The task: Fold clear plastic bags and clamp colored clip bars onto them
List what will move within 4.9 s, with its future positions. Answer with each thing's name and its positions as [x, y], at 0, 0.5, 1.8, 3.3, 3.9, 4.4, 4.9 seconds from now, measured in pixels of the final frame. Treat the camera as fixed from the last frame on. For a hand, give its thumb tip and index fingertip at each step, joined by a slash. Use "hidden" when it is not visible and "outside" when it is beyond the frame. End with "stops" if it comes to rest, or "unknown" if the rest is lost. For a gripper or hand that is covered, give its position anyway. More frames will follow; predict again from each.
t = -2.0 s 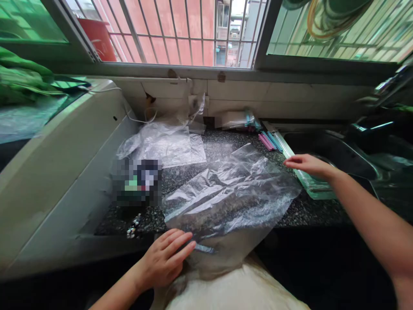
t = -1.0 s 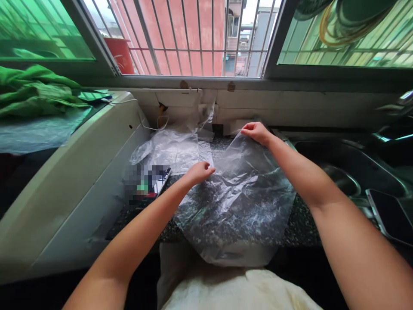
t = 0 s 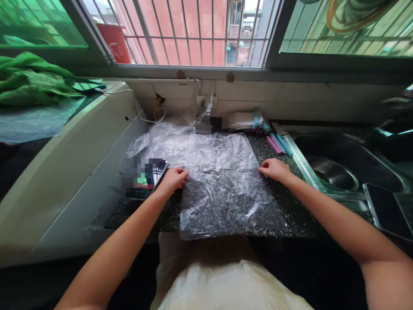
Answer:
large clear plastic bag: [225, 185] [224, 184] [230, 168] [223, 205] [223, 221] [218, 228] [218, 211]
left hand: [190, 173]/[188, 176] [188, 173]/[187, 176] [174, 146]/[172, 148] [188, 203]/[200, 196] [185, 237]/[196, 223] [184, 230]/[193, 225] [185, 216]/[188, 217]
right hand: [258, 168]/[260, 170] [261, 167]/[259, 169] [297, 147]/[294, 151] [246, 180]/[240, 181] [263, 217]/[253, 215] [252, 233]/[242, 210] [246, 210]/[242, 213]

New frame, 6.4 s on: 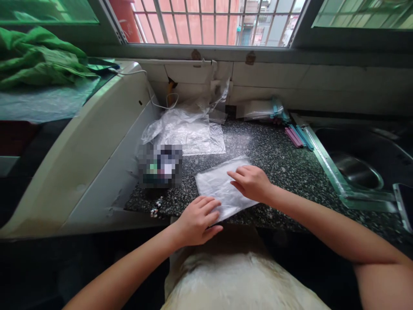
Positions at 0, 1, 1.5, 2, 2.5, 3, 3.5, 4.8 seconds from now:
large clear plastic bag: [225, 188] [226, 206] [227, 217] [232, 195] [231, 190] [232, 190] [244, 186] [233, 179]
left hand: [219, 220]/[219, 214] [203, 233]/[203, 216] [200, 224]/[212, 216] [213, 204]/[214, 209] [212, 195]/[210, 190] [225, 207]/[227, 204] [233, 187]/[236, 190] [230, 160]/[229, 163]
right hand: [232, 181]/[231, 174] [243, 225]/[240, 212] [254, 221]/[247, 217] [260, 210]/[259, 215] [255, 200]/[262, 206] [259, 208]/[256, 210] [257, 189]/[257, 185] [285, 142]/[283, 144]

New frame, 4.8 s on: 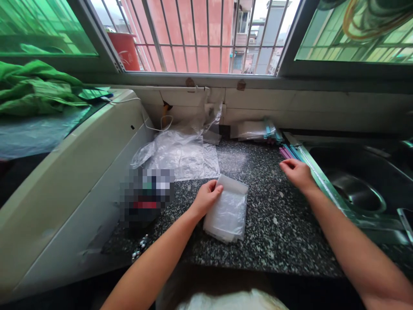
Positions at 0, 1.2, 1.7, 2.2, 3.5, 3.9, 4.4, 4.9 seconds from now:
large clear plastic bag: [227, 209] [224, 216] [223, 217] [224, 218] [225, 213] [225, 209] stops
teal clip bar: [291, 154] [229, 187] [231, 192] [230, 192] [230, 188] [249, 189] [249, 187] [251, 189]
left hand: [224, 188]/[223, 190] [220, 188]/[219, 188] [215, 177]/[218, 193] [215, 177]/[220, 191] [221, 182]/[220, 186] [219, 181]/[217, 185] [224, 187]/[221, 187] [225, 186]/[223, 189]
right hand: [280, 165]/[279, 166] [249, 196]/[247, 195] [245, 203]/[247, 202] [245, 201]/[248, 202] [249, 196]/[251, 198] [253, 193]/[251, 189] stops

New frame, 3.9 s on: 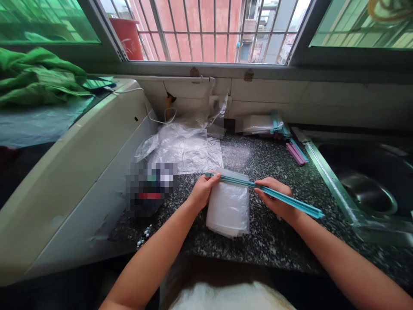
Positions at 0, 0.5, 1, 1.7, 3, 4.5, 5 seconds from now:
large clear plastic bag: [228, 204] [230, 206] [231, 206] [233, 208] [229, 208] [233, 217] [232, 217]
teal clip bar: [253, 184] [253, 183] [256, 185] [258, 188] [234, 186] [238, 190] [238, 190]
left hand: [223, 176]/[220, 179] [228, 182]/[225, 181] [229, 181]/[226, 183] [231, 182]/[228, 180] [230, 183]/[226, 186] [231, 184]/[221, 190] [231, 182]/[222, 191]
right hand: [258, 189]/[255, 185] [258, 186]/[256, 185] [256, 188]/[255, 187] [257, 188]/[257, 187] [252, 195]/[251, 179] [248, 198]/[252, 203] [247, 198]/[252, 203]

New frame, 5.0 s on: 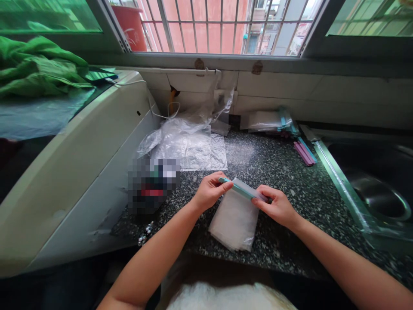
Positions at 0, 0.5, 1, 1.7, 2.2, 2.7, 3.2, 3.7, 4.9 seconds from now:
large clear plastic bag: [236, 217] [242, 198] [245, 169] [275, 115] [271, 120] stops
teal clip bar: [243, 190] [250, 175] [264, 155] [290, 112] [282, 117] [286, 119] stops
small clear plastic bag: hidden hidden hidden hidden hidden [199, 138] [198, 131] [219, 133] [248, 245]
left hand: [236, 182]/[226, 191] [239, 197]/[234, 200] [240, 176]/[235, 173] [265, 118]/[262, 107] [268, 117]/[268, 112] [271, 164]/[278, 163] [185, 132]/[188, 134] [200, 149]/[198, 154] [213, 301]/[218, 303]
right hand: [252, 198]/[257, 204] [261, 187]/[268, 195] [266, 176]/[273, 184] [289, 115]/[295, 107] [277, 113]/[276, 111] [211, 119]/[212, 122] [205, 113]/[204, 116] [249, 140]/[246, 143] [276, 227]/[267, 221]

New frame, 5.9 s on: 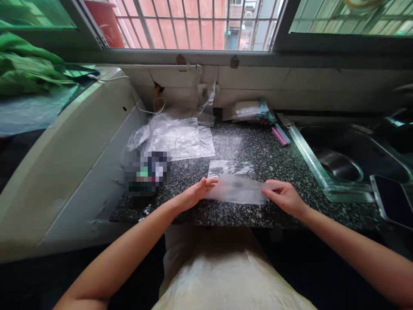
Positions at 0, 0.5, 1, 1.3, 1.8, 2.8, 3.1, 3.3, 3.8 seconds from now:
small clear plastic bag: [235, 184] [231, 170] [226, 173] [224, 174] [222, 175] [225, 180] [227, 200] [227, 211] [227, 209]
left hand: [205, 175]/[224, 184] [215, 183]/[216, 184] [205, 189]/[206, 195] [205, 188]/[202, 193] [202, 187]/[199, 197] [228, 199]/[231, 199] [208, 214]/[215, 217] [206, 223]/[212, 224] [201, 212]/[205, 212]
right hand: [261, 189]/[262, 195] [245, 162]/[252, 169] [256, 183]/[257, 179] [252, 181]/[254, 185] [249, 185]/[252, 186] [252, 204]/[257, 209] [260, 200]/[253, 193] [250, 197]/[240, 195] [248, 203]/[243, 205]

